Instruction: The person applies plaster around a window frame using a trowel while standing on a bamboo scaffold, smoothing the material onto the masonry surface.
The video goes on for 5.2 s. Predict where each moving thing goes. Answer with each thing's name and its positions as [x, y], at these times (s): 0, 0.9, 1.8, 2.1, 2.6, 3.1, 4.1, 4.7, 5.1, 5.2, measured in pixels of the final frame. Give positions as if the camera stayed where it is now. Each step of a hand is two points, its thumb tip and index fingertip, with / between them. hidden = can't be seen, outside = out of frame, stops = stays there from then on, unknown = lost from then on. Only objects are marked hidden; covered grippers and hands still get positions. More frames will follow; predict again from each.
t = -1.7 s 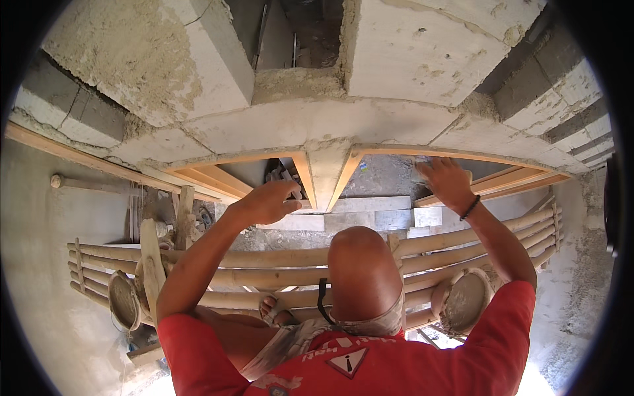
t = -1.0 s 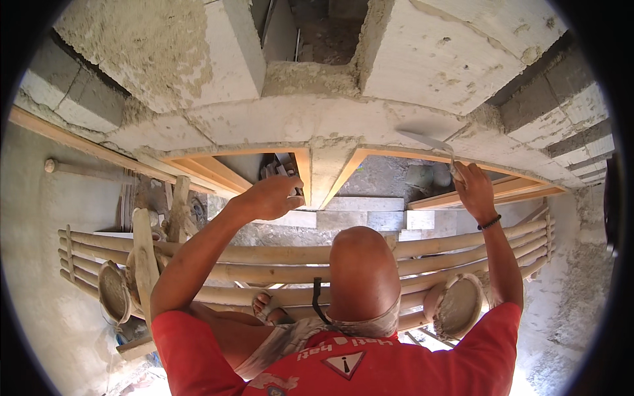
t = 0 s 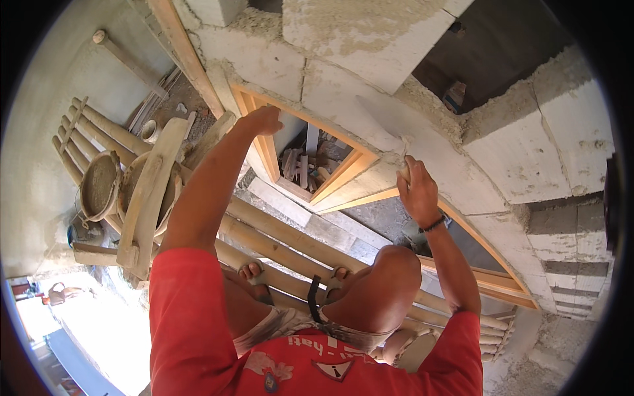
pointed steel trowel with wooden handle: [396, 142] [350, 124] [300, 97] [291, 90] [265, 61] [253, 60] [254, 84] [257, 106] [249, 100] [249, 95]
left hand: [280, 127]/[274, 119] [262, 120]/[256, 112] [186, 262]/[170, 272] [189, 264]/[169, 270] [189, 266]/[168, 273] stops
right hand: [401, 177]/[404, 158] [362, 158]/[359, 133] [314, 125]/[316, 110] [301, 119]/[304, 104] [276, 99]/[281, 82] [264, 98]/[272, 80] [264, 101]/[273, 88] [263, 109]/[270, 111] [248, 95]/[256, 103] [248, 92]/[255, 100]

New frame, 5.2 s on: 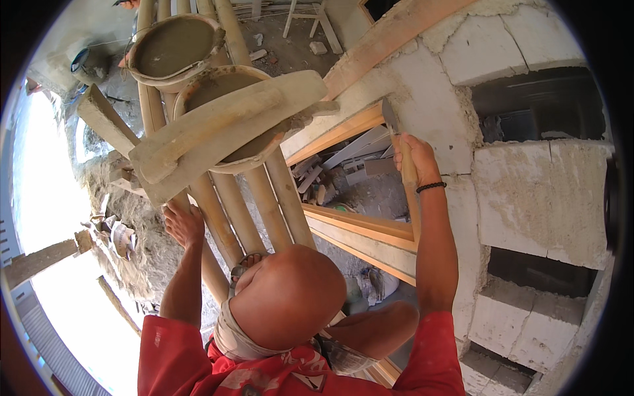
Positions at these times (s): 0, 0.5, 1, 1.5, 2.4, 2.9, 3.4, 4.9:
pointed steel trowel with wooden handle: [398, 136] [382, 156] [419, 125] [410, 122] [443, 118] [416, 150] [452, 130] [409, 254]
left hand: [191, 208]/[167, 202] [191, 209]/[169, 207] [192, 207]/[170, 205] [192, 208]/[169, 206] [192, 209]/[169, 206] [191, 209]/[168, 202] [190, 209]/[167, 204] [381, 125]/[378, 124]
right hand: [402, 134]/[397, 144] [381, 170]/[380, 172] [410, 161]/[420, 146] [415, 149]/[421, 137] [420, 156]/[433, 143] [413, 182]/[422, 167] [425, 165]/[442, 151] [393, 290]/[404, 274]

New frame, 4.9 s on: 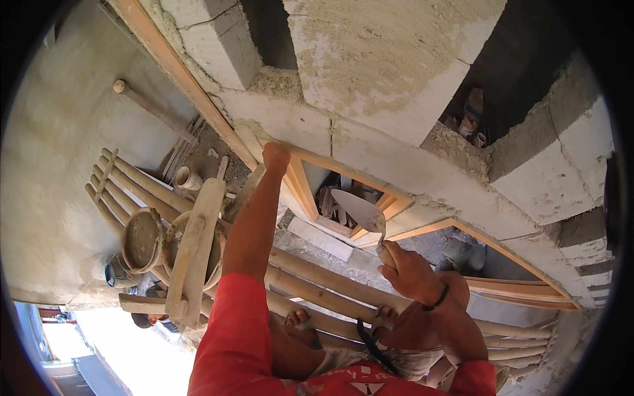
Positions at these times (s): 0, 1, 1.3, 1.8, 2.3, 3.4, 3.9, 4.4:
pointed steel trowel with wooden handle: [372, 225] [387, 213] [375, 165] [362, 167] [393, 169] [440, 203] [438, 206] [452, 211]
left hand: [286, 148]/[286, 150] [303, 159]/[282, 142] [296, 161]/[284, 141] [286, 164]/[283, 140] [293, 166]/[286, 141] [381, 184]/[376, 179] [374, 179]/[360, 173] [367, 175]/[360, 175]
right hand: [384, 269]/[389, 244] [389, 250]/[394, 227] [393, 207]/[394, 186] [380, 205]/[379, 186] [407, 210]/[407, 193] [442, 243]/[448, 222] [440, 246]/[446, 227] [448, 247]/[456, 226]

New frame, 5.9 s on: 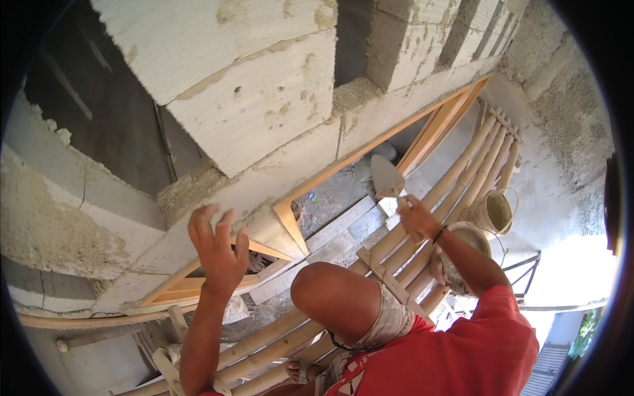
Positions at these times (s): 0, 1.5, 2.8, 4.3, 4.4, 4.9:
pointed steel trowel with wooden handle: [391, 185] [403, 267] [434, 180] [437, 125] [433, 125] [466, 124]
left hand: [242, 232]/[233, 214] [286, 109]/[288, 70] [277, 101]/[270, 70] [262, 102]/[245, 74] [258, 104]/[241, 76] [257, 106]/[239, 76]
right hand: [397, 211]/[398, 205] [413, 290]/[413, 276] [445, 198]/[444, 189] [452, 127]/[455, 123] [453, 125]/[456, 123] [473, 134]/[475, 136]

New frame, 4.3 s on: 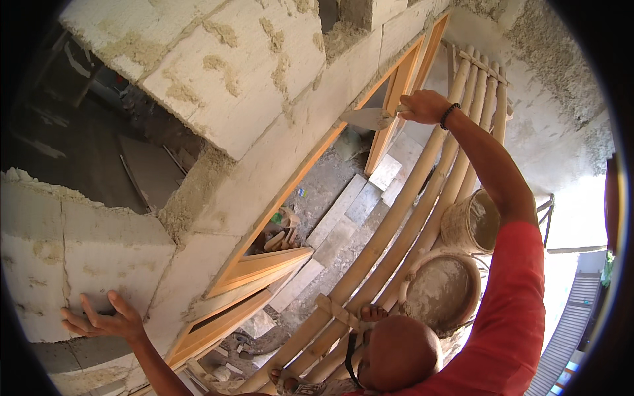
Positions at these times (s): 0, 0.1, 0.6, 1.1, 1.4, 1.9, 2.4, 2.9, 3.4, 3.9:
pointed steel trowel with wooden handle: [379, 118] [376, 118] [426, 99] [402, 93] [464, 82] [405, 82] [423, 59] [413, 81] [421, 96] [406, 84]
right hand: [402, 115]/[408, 106] [404, 110]/[411, 103] [438, 110]/[443, 110] [421, 99]/[426, 99] [466, 86]/[470, 89] [404, 91]/[407, 92] [413, 64]/[413, 67] [414, 92]/[416, 93] [429, 112]/[427, 110] [405, 84]/[406, 88]

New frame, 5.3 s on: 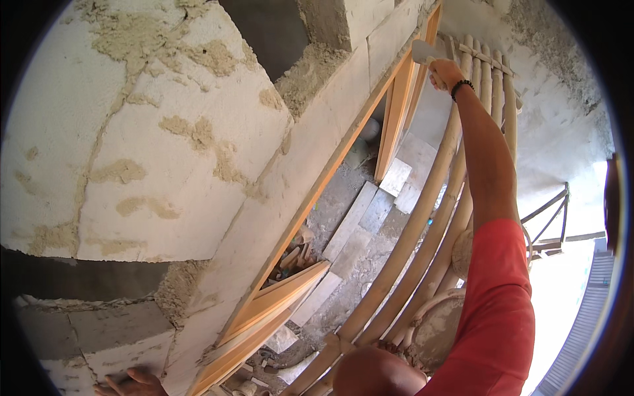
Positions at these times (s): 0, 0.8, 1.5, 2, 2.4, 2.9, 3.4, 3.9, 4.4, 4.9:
pointed steel trowel with wooden handle: [427, 57] [425, 56] [419, 87] [373, 185] [384, 151] [367, 224] [352, 181] [325, 257] [324, 293] [296, 290]
left hand: [128, 371]/[104, 376] [127, 373]/[103, 376] [126, 365]/[104, 372] [126, 364]/[104, 370] [126, 357]/[103, 364] [127, 359]/[102, 363] [126, 355]/[99, 354] [125, 358]/[100, 356] [125, 358]/[101, 360] [128, 356]/[104, 356]
right hand: [429, 64]/[428, 65] [433, 65]/[431, 67] [440, 98]/[430, 90] [411, 202]/[397, 182] [408, 178]/[406, 155] [421, 258]/[399, 231] [390, 168]/[365, 164] [340, 245]/[322, 248] [359, 281]/[338, 278] [326, 264]/[304, 266]

